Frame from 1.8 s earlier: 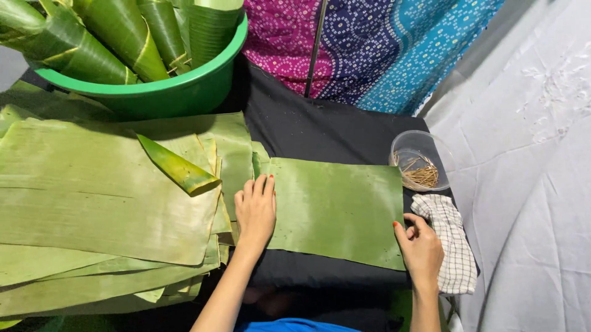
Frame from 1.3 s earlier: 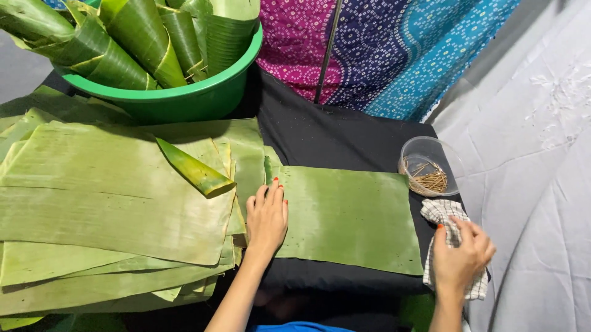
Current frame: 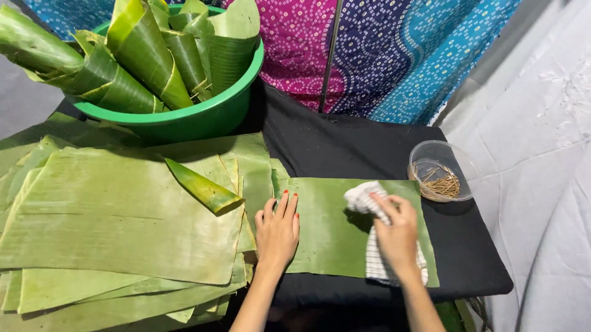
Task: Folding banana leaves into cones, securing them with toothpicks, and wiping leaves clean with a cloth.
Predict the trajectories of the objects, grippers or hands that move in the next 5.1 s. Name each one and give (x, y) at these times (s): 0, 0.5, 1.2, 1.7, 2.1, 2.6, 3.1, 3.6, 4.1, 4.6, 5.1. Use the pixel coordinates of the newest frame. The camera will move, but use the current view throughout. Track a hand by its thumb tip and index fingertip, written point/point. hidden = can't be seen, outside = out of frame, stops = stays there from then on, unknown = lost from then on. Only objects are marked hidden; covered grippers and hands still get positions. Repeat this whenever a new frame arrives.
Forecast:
white checked cloth: (383, 235) (342, 228) (354, 230) (396, 234) (341, 221) (342, 223) (376, 227) (409, 231) (367, 225) (339, 225) (435, 248)
right hand: (377, 221)/(372, 196) (302, 212)/(311, 190) (319, 209)/(323, 192) (371, 208)/(377, 191) (310, 203)/(312, 184) (308, 208)/(309, 187) (342, 207)/(348, 189) (383, 205)/(391, 188) (333, 207)/(334, 189) (302, 210)/(308, 188) (437, 229)/(426, 210)

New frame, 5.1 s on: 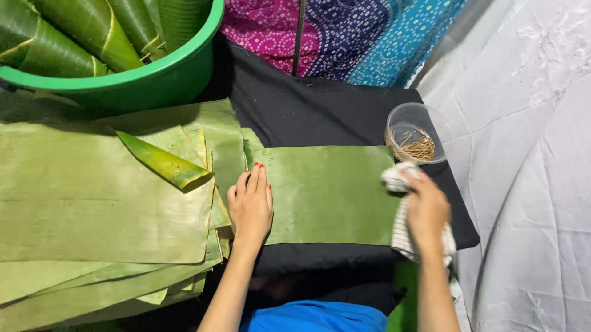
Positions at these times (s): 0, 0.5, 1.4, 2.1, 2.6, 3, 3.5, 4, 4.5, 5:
white checked cloth: (414, 214) (441, 223) (441, 223) (441, 223) (440, 217) (447, 204) (366, 199) (292, 182) (367, 188) (298, 187)
rectangular green banana leaf piece: (331, 195) (332, 196) (340, 205) (336, 188) (331, 199) (330, 195) stops
left hand: (268, 184)/(263, 166) (271, 187)/(259, 164) (261, 187)/(262, 183) (262, 189)/(264, 186) (274, 196)/(270, 178) (271, 194)/(261, 173) stops
right hand: (415, 194)/(404, 176) (397, 184)/(398, 169) (403, 185)/(403, 179) (412, 192)/(401, 189) (414, 202)/(434, 181) (464, 188)/(467, 166) (351, 180)/(362, 159) (271, 179)/(279, 154) (352, 174)/(363, 153) (277, 178)/(286, 155)

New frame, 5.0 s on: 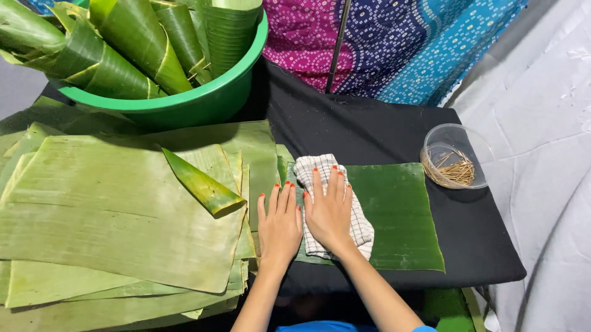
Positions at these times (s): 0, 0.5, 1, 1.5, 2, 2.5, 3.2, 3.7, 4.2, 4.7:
white checked cloth: (332, 208) (381, 217) (378, 220) (338, 215) (444, 238) (482, 253) (512, 290) stops
rectangular green banana leaf piece: (366, 214) (366, 214) (366, 214) (366, 214) (366, 214) (366, 214) (356, 217) (362, 226) (371, 198) (353, 211)
left hand: (297, 206)/(294, 187) (296, 206)/(293, 187) (296, 206)/(292, 187) (294, 206)/(292, 187) (294, 207)/(291, 188) (293, 208)/(291, 187) (298, 203)/(285, 176) (289, 196)/(291, 189) (278, 199)/(281, 192) (367, 268)/(373, 239)
right hand: (306, 195)/(316, 171) (357, 197)/(369, 176) (350, 195)/(359, 175) (301, 198)/(309, 174) (424, 211)/(417, 191) (453, 215)/(456, 197) (411, 218)/(429, 208) (422, 210)/(420, 204) (449, 208)/(452, 211) (428, 212)/(409, 204)

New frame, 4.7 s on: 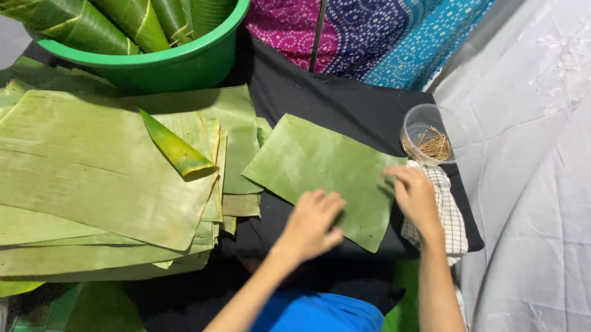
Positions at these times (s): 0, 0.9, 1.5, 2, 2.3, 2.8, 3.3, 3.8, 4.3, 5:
rectangular green banana leaf piece: (329, 177) (332, 171) (317, 190) (314, 190) (326, 181) (327, 187) (329, 190) (338, 188) (342, 185) (318, 188)
left hand: (339, 230)/(345, 202) (308, 219)/(310, 221) (251, 171)/(246, 148) (263, 213)/(254, 196) (258, 177)/(257, 163) (241, 206)/(262, 189) (263, 207)/(273, 201) (274, 198)/(275, 199) (293, 175)/(292, 176) (300, 178)/(298, 184)
right hand: (400, 181)/(383, 174) (393, 184)/(395, 185) (319, 249)/(317, 266) (373, 170)/(381, 162) (393, 187)/(399, 183) (397, 203)/(399, 201) (399, 203)/(400, 199) (396, 204)/(401, 200) (403, 215)/(410, 205) (346, 243)/(348, 230)

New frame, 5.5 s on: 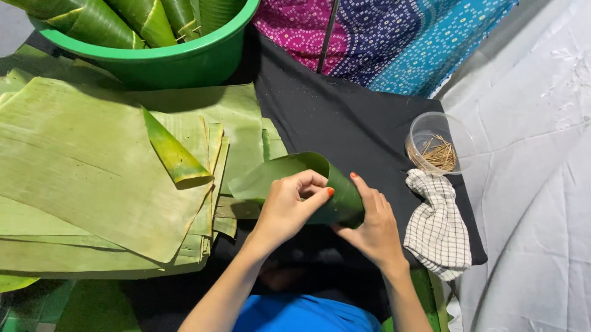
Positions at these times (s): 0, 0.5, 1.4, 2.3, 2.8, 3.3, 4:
rectangular green banana leaf piece: (323, 189) (333, 198) (324, 202) (329, 213) (323, 200) (326, 200) (321, 197)
left hand: (329, 194)/(329, 191) (287, 211)/(292, 209) (305, 205)/(289, 219) (296, 198)/(284, 214) (292, 189)/(287, 206) (305, 200)/(292, 219) (320, 201)/(310, 200)
right hand: (333, 224)/(354, 172) (347, 240)/(359, 185) (340, 251)/(346, 199) (357, 233)/(346, 216) (373, 220)/(371, 194) (368, 222)/(363, 195) (336, 216)/(350, 177)

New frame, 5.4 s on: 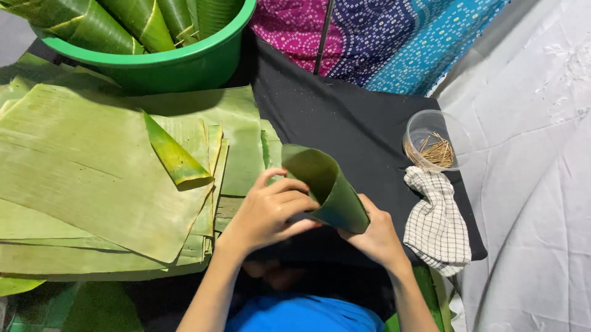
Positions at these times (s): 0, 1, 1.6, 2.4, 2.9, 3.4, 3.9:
rectangular green banana leaf piece: (329, 191) (322, 191) (318, 191) (320, 192) (322, 191) (319, 193) (314, 199)
left hand: (318, 216)/(312, 206) (326, 220)/(316, 211) (322, 213)/(312, 200) (330, 201)/(319, 199) (330, 205)/(319, 201) (328, 210)/(318, 208) (310, 219)/(306, 203)
right hand: (338, 231)/(341, 201) (331, 225)/(346, 197) (332, 225)/(339, 191) (329, 219)/(346, 191) (329, 213)/(340, 184) (329, 217)/(337, 185) (320, 228)/(327, 192)

